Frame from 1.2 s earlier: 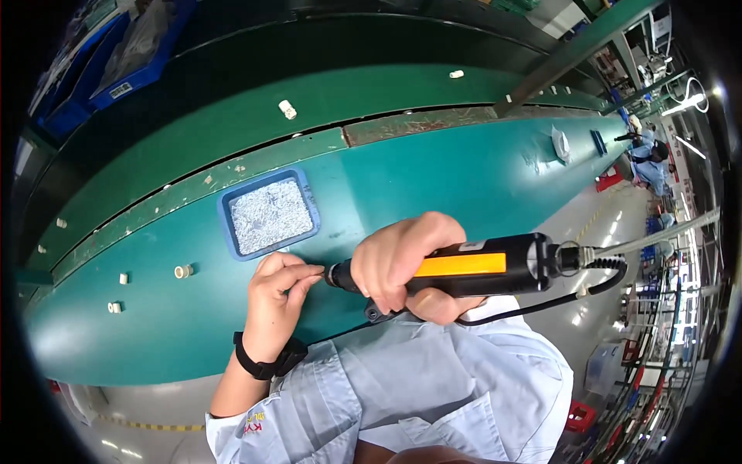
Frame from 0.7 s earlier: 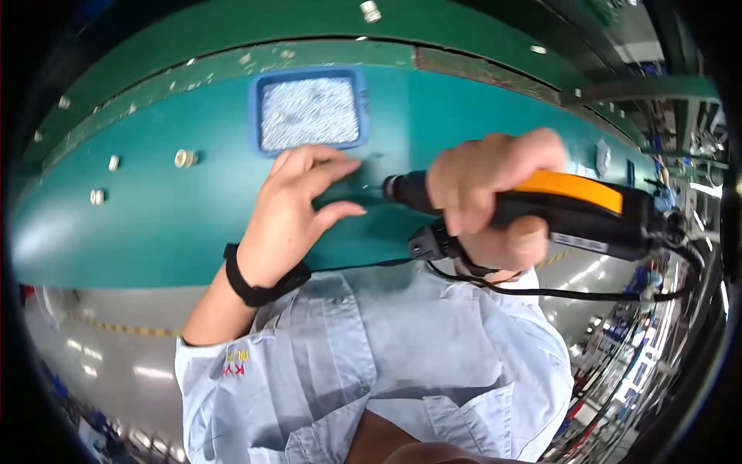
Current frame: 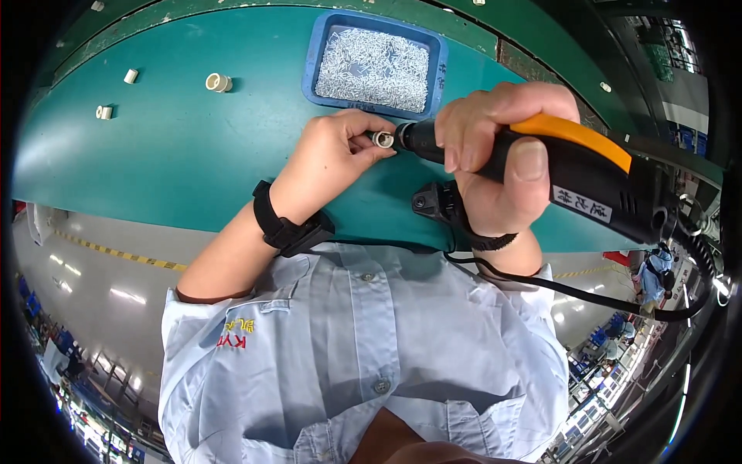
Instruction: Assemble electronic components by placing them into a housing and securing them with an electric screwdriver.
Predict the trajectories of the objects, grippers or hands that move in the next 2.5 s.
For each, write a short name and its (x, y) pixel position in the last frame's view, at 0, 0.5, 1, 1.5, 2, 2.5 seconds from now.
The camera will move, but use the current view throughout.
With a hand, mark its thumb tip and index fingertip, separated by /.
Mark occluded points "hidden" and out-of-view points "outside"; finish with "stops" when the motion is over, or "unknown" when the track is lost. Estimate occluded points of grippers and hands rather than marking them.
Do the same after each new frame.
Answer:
black and orange electric screwdriver: (545, 168) (549, 158) (578, 224) (586, 217) (586, 219) (561, 237)
tiny silver screw: hidden hidden hidden hidden (404, 82) (390, 165)
left hand: (387, 151)/(389, 131) (394, 153)/(395, 133) (396, 151)/(389, 133) (394, 86)/(392, 79) (392, 85)/(389, 82) (383, 171)/(378, 158)
right hand: (534, 153)/(497, 97) (483, 139)/(474, 99) (613, 304)/(603, 227) (617, 266)/(605, 193) (633, 284)/(627, 210) (623, 311)/(611, 237)

